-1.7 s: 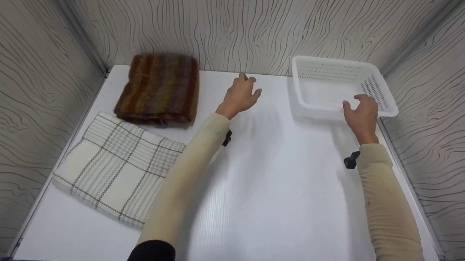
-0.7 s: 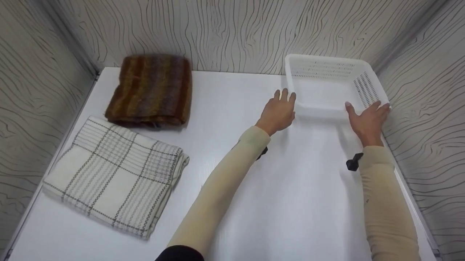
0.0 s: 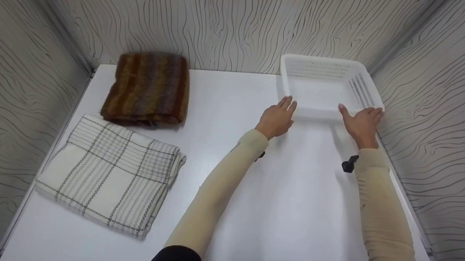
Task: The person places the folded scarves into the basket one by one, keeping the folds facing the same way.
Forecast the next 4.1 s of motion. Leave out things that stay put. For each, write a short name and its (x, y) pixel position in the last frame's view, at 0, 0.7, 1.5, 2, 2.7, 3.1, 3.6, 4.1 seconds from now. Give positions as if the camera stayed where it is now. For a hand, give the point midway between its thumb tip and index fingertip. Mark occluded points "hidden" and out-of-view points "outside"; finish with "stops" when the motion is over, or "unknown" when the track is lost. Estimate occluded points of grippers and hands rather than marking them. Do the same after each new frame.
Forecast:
white plastic basket: (329, 86) (312, 88) (307, 91) (306, 90) (291, 88) (280, 88) (267, 87) (257, 86)
left hand: (299, 118) (280, 121) (274, 110) (275, 101) (257, 100) (246, 99) (232, 99) (221, 98)
right hand: (364, 112) (347, 115) (356, 112) (364, 109) (345, 110) (335, 109) (321, 106) (310, 106)

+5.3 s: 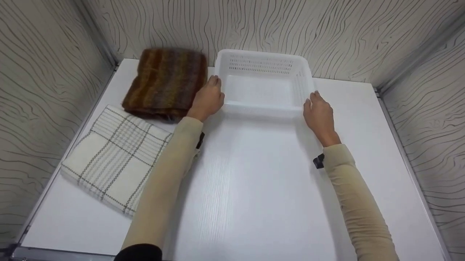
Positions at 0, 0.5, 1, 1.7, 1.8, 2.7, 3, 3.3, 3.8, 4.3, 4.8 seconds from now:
white plaid folded scarf: (129, 160) (129, 160) (129, 160) (129, 160) (129, 160) (129, 160) (129, 160) (129, 160) (136, 164) (146, 162) (166, 160)
left hand: (227, 92) (225, 93) (223, 93) (212, 84) (209, 82) (153, 85) (134, 97) (122, 109) (113, 126) (119, 129) (136, 135)
right hand: (315, 103) (313, 103) (311, 104) (304, 102) (299, 102) (237, 135) (219, 148) (206, 156) (187, 175) (198, 170) (218, 162)

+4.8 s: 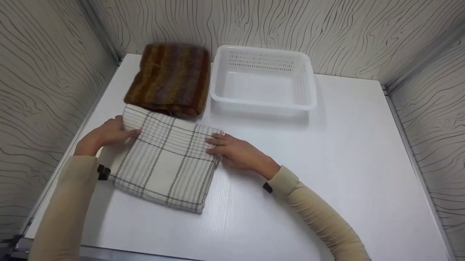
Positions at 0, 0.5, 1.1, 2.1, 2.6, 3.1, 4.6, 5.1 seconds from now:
white plaid folded scarf: (166, 157) (186, 155) (184, 154) (212, 156) (225, 157) (226, 155) (262, 156) (262, 156)
left hand: (137, 130) (157, 134) (150, 133) (176, 138) (190, 138) (185, 140) (220, 141) (215, 142)
right hand: (218, 159) (245, 153) (239, 146) (264, 149) (278, 149) (279, 149) (311, 147) (320, 153)

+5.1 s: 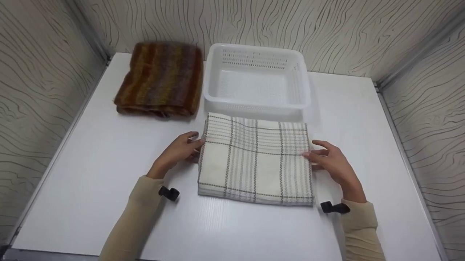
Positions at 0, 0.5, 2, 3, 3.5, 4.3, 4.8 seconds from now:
left hand: (209, 143) (212, 150) stops
right hand: (313, 153) (311, 157) (305, 161) (305, 162) (305, 162) (308, 158) (308, 158)

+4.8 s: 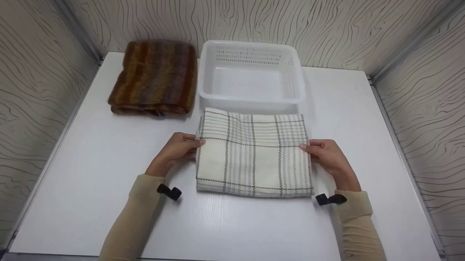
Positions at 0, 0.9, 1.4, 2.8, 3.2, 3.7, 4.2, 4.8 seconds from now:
white plaid folded scarf: (254, 152) (254, 152) (254, 153) (257, 139) stops
left hand: (211, 148) (211, 149) (211, 148) (210, 130) stops
right hand: (305, 151) (304, 151) (304, 150) (311, 136) stops

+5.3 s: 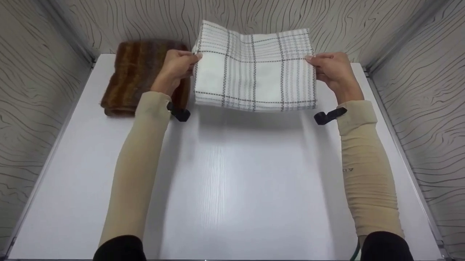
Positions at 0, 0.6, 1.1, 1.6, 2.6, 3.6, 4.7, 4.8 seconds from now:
left hand: (205, 64) (204, 63) (202, 63) (203, 60) (204, 61) (203, 62) (185, 53) (182, 54)
right hand: (309, 65) (310, 66) (312, 66) (312, 66) (314, 66) (316, 65) (324, 65) (325, 66)

